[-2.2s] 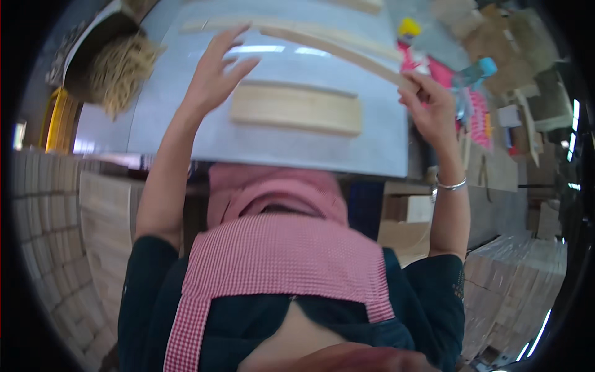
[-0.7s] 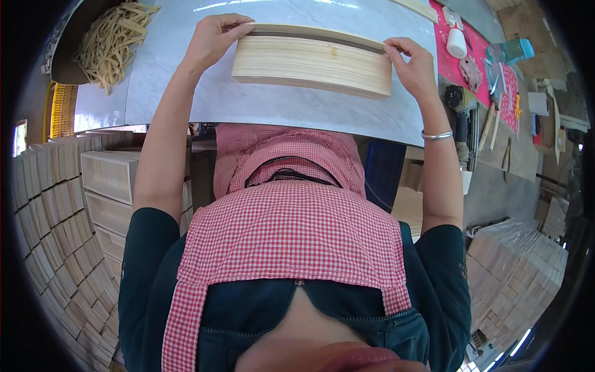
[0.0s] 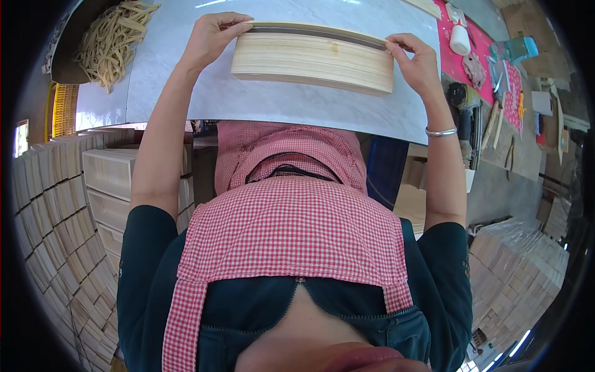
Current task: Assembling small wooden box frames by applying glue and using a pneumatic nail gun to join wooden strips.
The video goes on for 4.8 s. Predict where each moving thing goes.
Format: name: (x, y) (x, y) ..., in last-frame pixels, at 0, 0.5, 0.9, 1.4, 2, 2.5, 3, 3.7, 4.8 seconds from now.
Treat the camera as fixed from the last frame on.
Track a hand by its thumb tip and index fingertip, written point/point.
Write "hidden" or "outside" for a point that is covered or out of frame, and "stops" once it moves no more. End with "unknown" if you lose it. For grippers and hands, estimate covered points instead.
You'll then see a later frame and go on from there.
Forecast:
left hand: (248, 25)/(249, 19) (247, 26)/(248, 21) (252, 21)/(249, 17) (247, 24)/(249, 28) (237, 31)/(237, 32) (233, 43)/(235, 40) (232, 43)/(231, 35) (358, 84)/(361, 62) (360, 89)/(357, 67)

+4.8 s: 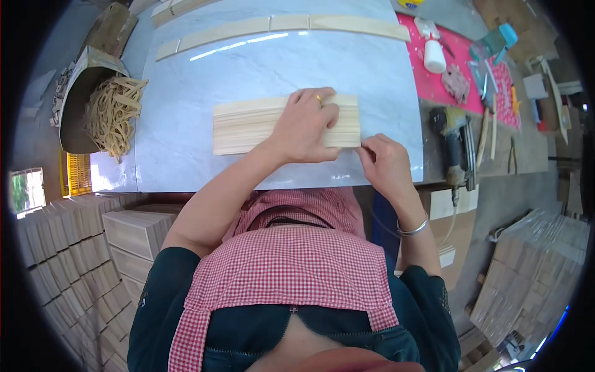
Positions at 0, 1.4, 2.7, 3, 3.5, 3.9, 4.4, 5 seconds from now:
wooden box frame: (284, 127) (287, 126) (295, 124) (294, 124) (295, 128) (296, 131) (297, 134) (298, 123)
thin wooden strip: (281, 101) (278, 96) hidden hidden (286, 100) (292, 99) (292, 101) (292, 96)
yellow pneumatic nail gun: (453, 141) (471, 135) (421, 162) (419, 144) (414, 143) (415, 112) (412, 101) (425, 123)
left hand: (333, 144)/(325, 123) (344, 143)/(332, 119) (349, 143)/(340, 123) (349, 138)/(342, 115) (350, 140)/(344, 116) (351, 140)/(347, 113) (350, 144)/(348, 114) (248, 151)/(240, 128)
right hand: (365, 150)/(366, 147) (458, 147)/(466, 153) (400, 175)/(411, 182) (398, 157)/(408, 164) (396, 153)/(405, 164) (398, 120)/(409, 133) (396, 109)/(412, 125) (412, 137)/(425, 148)

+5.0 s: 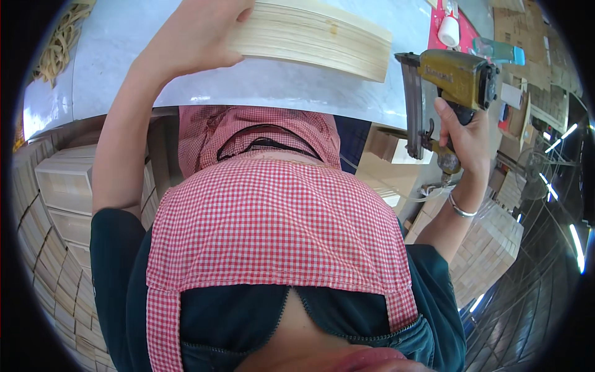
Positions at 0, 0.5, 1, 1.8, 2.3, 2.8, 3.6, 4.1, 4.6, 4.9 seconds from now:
wooden box frame: (309, 39) (353, 36) stops
thin wooden strip: (316, 8) (378, 15) (386, 20) (363, 8) stops
yellow pneumatic nail gun: (448, 93) (429, 101) (425, 105) (426, 122) (451, 154) (459, 134) (441, 115) stops
strip of metal nails: hidden hidden hidden hidden hidden hidden (482, 75) (501, 77) (428, 97) (424, 92)
left hand: (240, 58)/(237, 27) (295, 56)/(291, 28) (295, 60)/(290, 31) (372, 132)/(379, 120) (418, 169)/(420, 164) (382, 171)/(377, 154) (387, 151)/(379, 146) (394, 141)/(374, 146) (394, 142)/(378, 150) (390, 144)/(378, 151)
right hand: (437, 100)/(440, 112) (416, 111)/(419, 115) (406, 116)/(411, 121) (411, 123)/(408, 124) (450, 154)/(440, 155) (470, 133)/(458, 137) (478, 77)/(476, 81) (495, 77)/(494, 79) (436, 96)/(437, 93) (431, 92)/(432, 89)

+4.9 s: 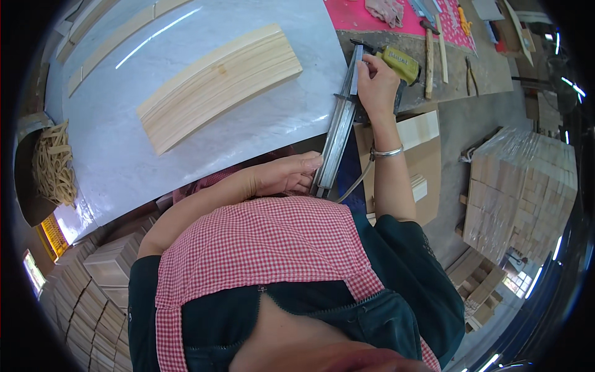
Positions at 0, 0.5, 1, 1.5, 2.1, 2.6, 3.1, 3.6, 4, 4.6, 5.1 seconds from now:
yellow pneumatic nail gun: (377, 87) (381, 89) (378, 86) (411, 87) (381, 95) (380, 95) (387, 92) (392, 93) (430, 103) (389, 100) (387, 105)
left hand: (321, 158)/(332, 165) (323, 166)/(331, 160) (313, 194)/(315, 163) (317, 194)/(317, 180) (323, 193)/(322, 177) (320, 183)/(322, 169) (330, 176)/(330, 160) (332, 171)/(331, 155) (336, 150)/(338, 121) (369, 138)/(370, 130) (367, 136)/(367, 132)
right hand: (362, 66)/(364, 62) (353, 68)/(360, 58) (389, 82)/(393, 86) (420, 86)/(422, 89) (381, 71)/(411, 49) (365, 73)/(379, 41) (379, 67)/(384, 44) (393, 89)/(392, 98) (445, 119)/(426, 114) (412, 119)/(387, 122) (403, 121)/(384, 124)

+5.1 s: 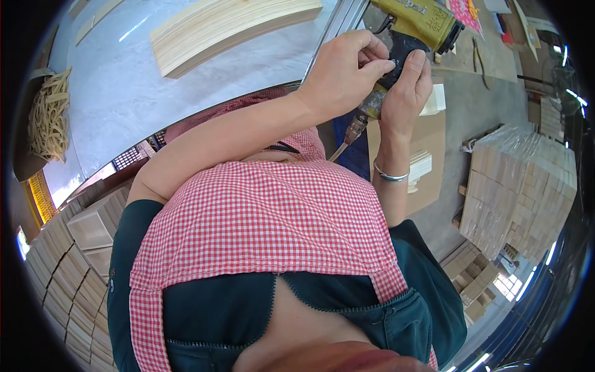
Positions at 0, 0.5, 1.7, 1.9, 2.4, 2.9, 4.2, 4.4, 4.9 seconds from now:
wooden box frame: (232, 30) (232, 30) (232, 30) (232, 30) (232, 30) (243, 20) (226, 14) (230, 4) (230, 10)
thin wooden strip: (206, 6) (206, 6) (206, 6) (206, 6) outside outside outside outside outside
yellow pneumatic nail gun: (403, 39) (407, 43) (411, 32) (417, 31) (380, 25) (320, 17) (248, 28) (244, 25) (254, 41)
left hand: (383, 67)/(383, 64) (371, 99)/(376, 95) (347, 113)/(343, 115) (324, 117)/(322, 118) (226, 39)/(214, 30) (208, 63)/(196, 44) (192, 76)/(180, 48) (199, 70)/(185, 41) (200, 72)/(187, 45)
right hand: (419, 54)/(399, 60) (425, 57)/(405, 60) (418, 45)/(415, 53) (416, 40)/(422, 42) (370, 47)/(379, 31) (304, 37)/(324, 35) (238, 53)/(260, 42) (231, 59)/(255, 45) (242, 86)/(261, 67)

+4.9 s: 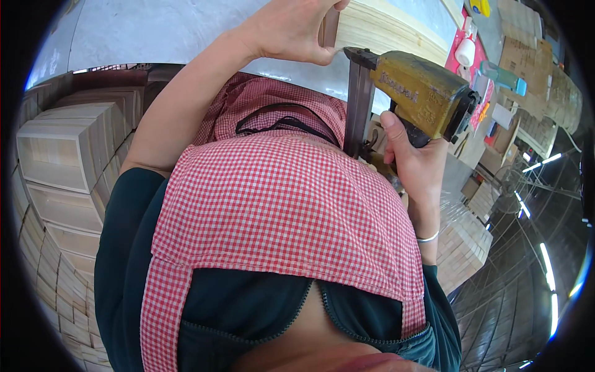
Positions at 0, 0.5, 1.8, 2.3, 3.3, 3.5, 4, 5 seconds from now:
wooden box frame: (386, 31) (375, 20) (367, 37) (363, 34) (388, 44) (388, 45) (385, 44) (400, 18)
thin wooden strip: (398, 17) (388, 8) (369, 3) outside (397, 20) (396, 20) (390, 19) outside
yellow pneumatic nail gun: (411, 102) (412, 79) (435, 40) (427, 26) (462, 62) (457, 58) (456, 48) (435, 101)
left hand: (326, 55)/(332, 18) (326, 51)/(330, 12) (341, 6)/(324, 1) (337, 3)/outside (370, 48)/(388, 14) (369, 56)/(388, 16) (368, 53)/(384, 15) (370, 15)/outside
right hand: (381, 124)/(392, 114) (386, 99)/(402, 82) (412, 55)/(423, 56) (408, 40)/(419, 36) (450, 68)/(455, 71) (444, 63)/(449, 67) (444, 58)/(449, 62) (431, 113)/(449, 108)

